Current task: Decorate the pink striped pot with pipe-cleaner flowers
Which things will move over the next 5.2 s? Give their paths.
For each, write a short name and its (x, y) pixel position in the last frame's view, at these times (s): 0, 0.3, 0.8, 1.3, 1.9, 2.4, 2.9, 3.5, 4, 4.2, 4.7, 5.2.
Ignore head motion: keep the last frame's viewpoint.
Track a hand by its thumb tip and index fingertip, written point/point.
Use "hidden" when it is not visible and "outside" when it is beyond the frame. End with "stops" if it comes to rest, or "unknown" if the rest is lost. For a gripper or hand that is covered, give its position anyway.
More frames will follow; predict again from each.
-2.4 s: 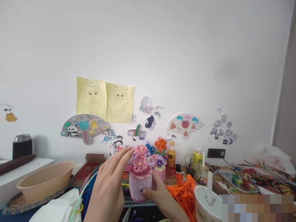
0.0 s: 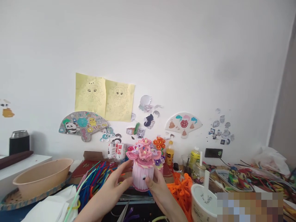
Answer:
pink striped pot with pipe-cleaner flowers: (143, 165) (145, 163) (145, 162) (144, 162) (143, 165) (144, 168) (141, 171) (136, 175) (137, 175) (137, 173) (139, 169) (142, 171)
left hand: (134, 175)/(132, 162) (143, 175)/(139, 160) (144, 173)/(138, 159) (144, 173)/(138, 159) (141, 175)/(137, 163) (139, 184)/(136, 165) (130, 165)/(129, 160) (130, 165)/(128, 167) (130, 167)/(128, 168) (129, 164)/(128, 165) (144, 181)/(138, 166) (147, 182)/(140, 168)
right hand: (148, 179)/(145, 160) (152, 178)/(147, 159) (150, 172)/(153, 154) (148, 173)/(152, 155) (141, 187)/(149, 158) (142, 188)/(151, 161) (141, 195)/(149, 161) (136, 201)/(144, 165) (135, 202)/(144, 166) (136, 198)/(146, 165) (137, 196)/(148, 160) (153, 165)/(153, 169)

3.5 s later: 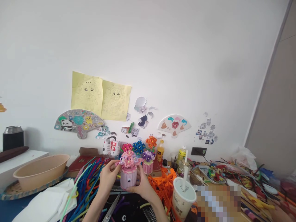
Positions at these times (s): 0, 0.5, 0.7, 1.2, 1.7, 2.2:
pink striped pot with pipe-cleaner flowers: (129, 170) (129, 170) (129, 169) (131, 166) (134, 167) (137, 168)
left hand: (124, 162)/(121, 163) (124, 164)/(121, 164) (123, 161)/(122, 162) (135, 175)/(130, 163) (138, 176)/(132, 164) (140, 179)/(136, 166)
right hand: (127, 191)/(136, 162) (127, 192)/(135, 162) (128, 189)/(138, 161) (128, 188)/(139, 158) (143, 162)/(143, 166) (144, 163)/(146, 168)

